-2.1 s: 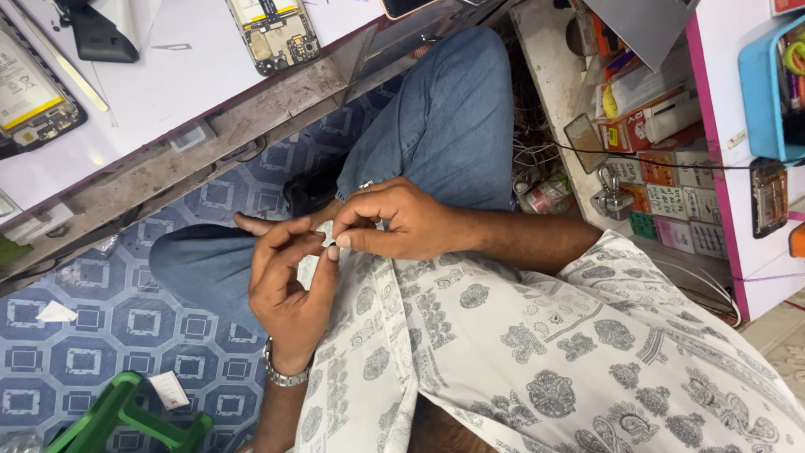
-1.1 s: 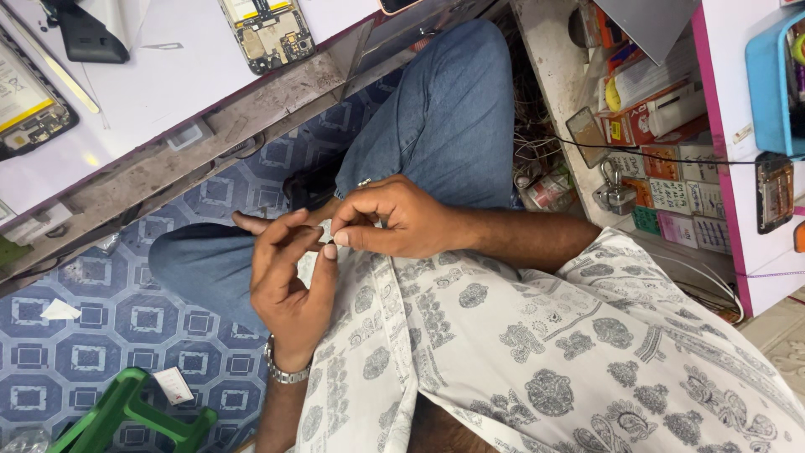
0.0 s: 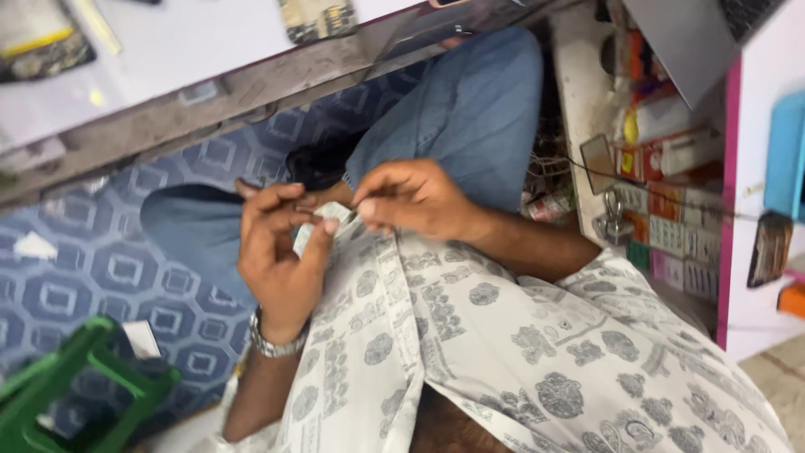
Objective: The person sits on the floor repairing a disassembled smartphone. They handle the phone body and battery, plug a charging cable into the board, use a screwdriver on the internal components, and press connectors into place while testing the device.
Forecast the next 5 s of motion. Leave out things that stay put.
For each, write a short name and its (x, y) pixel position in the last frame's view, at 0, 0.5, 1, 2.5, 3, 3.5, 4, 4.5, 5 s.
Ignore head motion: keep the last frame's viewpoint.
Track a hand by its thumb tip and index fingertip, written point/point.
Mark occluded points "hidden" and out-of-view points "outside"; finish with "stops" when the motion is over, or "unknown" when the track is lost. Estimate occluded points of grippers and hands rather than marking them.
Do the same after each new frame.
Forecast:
opened smartphone body with battery: (314, 13) (314, 13) hidden (319, 84) (315, 211) (313, 232) (282, 271) (270, 302) (274, 305)
small charging circuit board: (351, 218) (424, 153) (427, 160) (448, 139) (394, 195) (386, 205) (378, 238) (370, 199) (354, 214)
left hand: (330, 220)/(313, 217) (330, 124)/(327, 133) (310, 46)/(331, 61) (340, 127)/(347, 101) (356, 273)/(357, 236) (318, 251)/(327, 249) (339, 233)/(298, 177) (356, 258)/(319, 202) (361, 262)/(323, 208)
right hand: (371, 208)/(360, 203) (441, 147)/(432, 143) (437, 141)/(430, 147) (467, 124)/(460, 123) (408, 176)/(399, 169) (400, 200)/(390, 192) (390, 231)/(384, 225) (389, 198)/(382, 180) (366, 214)/(356, 208)

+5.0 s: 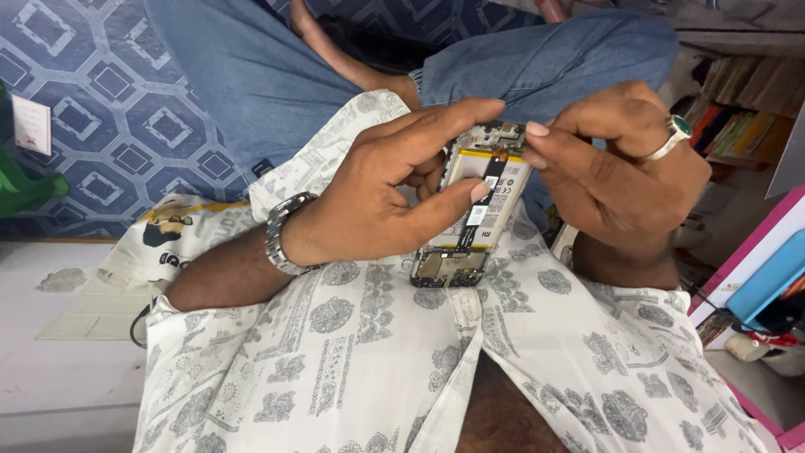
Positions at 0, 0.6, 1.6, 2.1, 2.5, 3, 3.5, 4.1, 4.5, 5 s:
small charging circuit board: (511, 137) (499, 134) (504, 140) (498, 136) (497, 137) (493, 141) (493, 143) (505, 145) (497, 152) (493, 154)
left hand: (480, 194)/(490, 111) (483, 193)/(493, 112) (472, 148)/(484, 126) (468, 145)/(478, 119) (466, 145)/(481, 113) (469, 149)/(487, 116) (468, 147)/(483, 122) (475, 152)/(488, 125) (471, 171)/(490, 122) (466, 171)/(488, 133)
right hand: (515, 145)/(531, 133) (498, 152)/(519, 129) (506, 148)/(516, 118) (505, 140)/(530, 123) (497, 140)/(527, 129) (510, 137)/(526, 130) (507, 143)/(525, 135) (510, 144)/(514, 127) (501, 152)/(513, 133) (500, 161)/(514, 138)

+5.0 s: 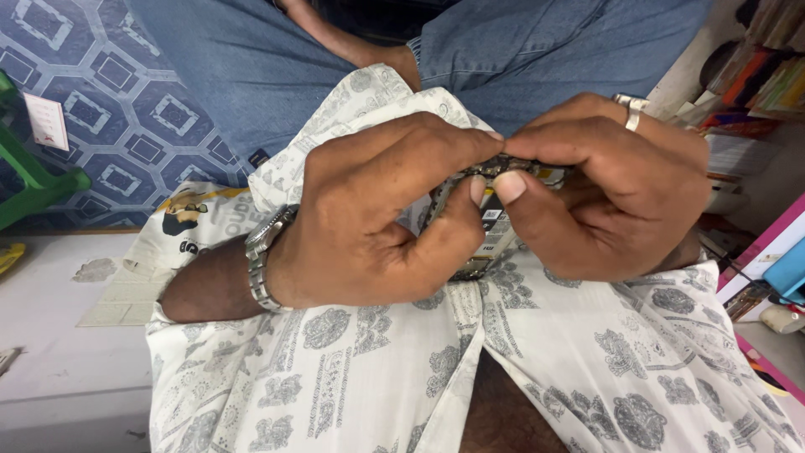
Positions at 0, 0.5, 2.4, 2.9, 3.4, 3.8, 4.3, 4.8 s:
opened smartphone body with battery: (491, 221) (493, 221) (483, 207) (482, 203) (480, 209) (480, 210) (479, 213) (474, 219)
small charging circuit board: (496, 165) (494, 161) (487, 122) (481, 117) (491, 122) (488, 126) (491, 132) hidden
black plastic cover with white sticker: hidden hidden hidden hidden hidden (619, 38) (561, 141) (506, 147)
left hand: (466, 186)/(488, 147) (469, 181)/(490, 145) (468, 137)/(476, 113) (464, 131)/(471, 102) (468, 142)/(474, 113) (469, 144)/(473, 117) (468, 150)/(475, 118) (453, 150)/(470, 129)

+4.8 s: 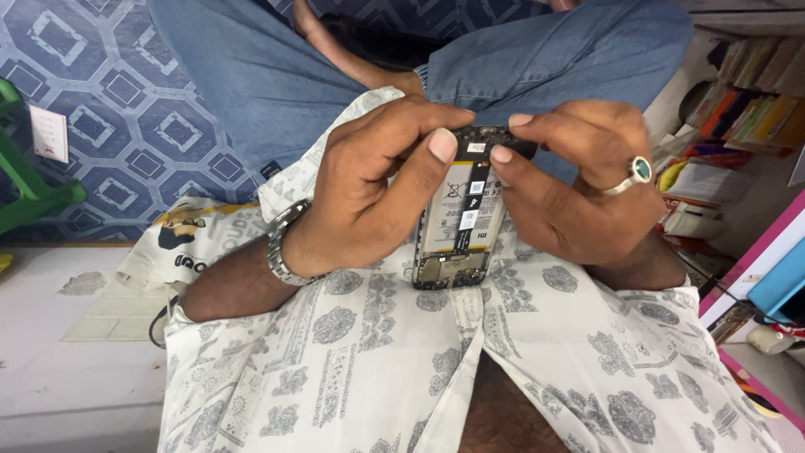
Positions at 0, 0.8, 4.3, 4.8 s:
opened smartphone body with battery: (464, 209) (473, 210) (422, 159) (389, 123)
black plastic cover with white sticker: (493, 142) (493, 148) (435, 75) (379, 23)
left hand: (444, 143)/(460, 126) (460, 159)/(469, 129) (428, 157)/(436, 114) (400, 116)/(402, 53)
right hand: (496, 158)/(494, 156) (530, 151)/(531, 156) unknown

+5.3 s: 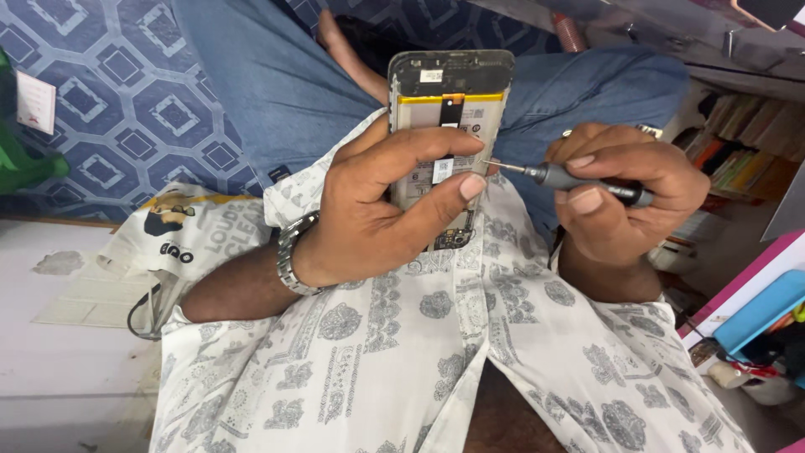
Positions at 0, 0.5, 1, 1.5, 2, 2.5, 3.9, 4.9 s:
opened smartphone body with battery: (444, 151) (446, 152) (442, 155) (447, 155) (444, 146) (441, 134) (458, 132) (467, 129)
black plastic cover with white sticker: (450, 73) (453, 78) (449, 81) (455, 81) (464, 94) (466, 89) (473, 94) (488, 91)
grey precision screwdriver: (576, 181) (575, 187) (562, 187) (567, 180) (542, 175) (540, 168) (576, 164) (562, 161)
left hand: (473, 188)/(471, 151) (465, 178)/(474, 153) (460, 177)/(469, 154) (465, 173)/(461, 109) (452, 163)/(433, 68) (450, 150)/(446, 68) (462, 149)/(468, 67) (467, 147)/(481, 66)
right hand: (584, 183)/(589, 158) (573, 194)/(582, 165) (557, 192)/(567, 168) (558, 180)/(569, 157) (532, 178)/(565, 159) (511, 169)/(545, 143) (550, 170)/(585, 135) (529, 155)/(562, 143)

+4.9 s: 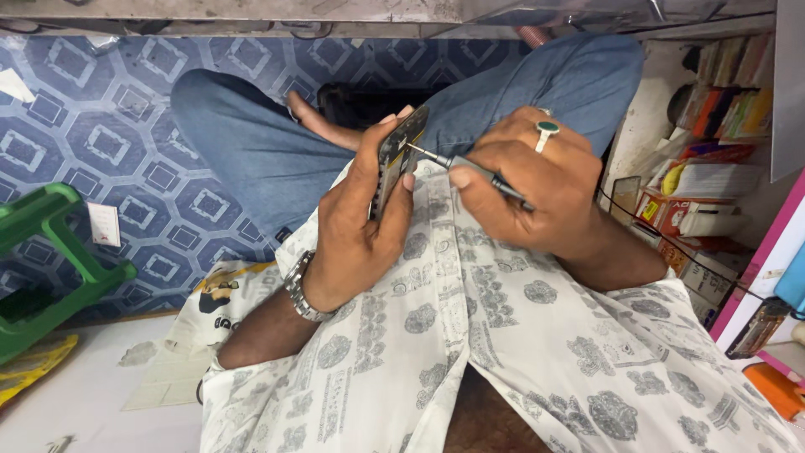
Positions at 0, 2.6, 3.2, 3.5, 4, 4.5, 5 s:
opened smartphone body with battery: (396, 166) (369, 180) (369, 176) stops
black plastic cover with white sticker: (404, 132) (351, 117) stops
grey precision screwdriver: (473, 172) (592, 8) (482, 179) (476, 182) stops
left hand: (405, 179)/(387, 116) (384, 184)/(398, 164) (398, 195)/(395, 163) (392, 192)/(394, 178) stops
right hand: (445, 175)/(467, 158) outside (473, 187)/(474, 159) (469, 191)/(469, 165) (470, 187)/(474, 163) (471, 190)/(476, 167) (462, 191)/(469, 164)

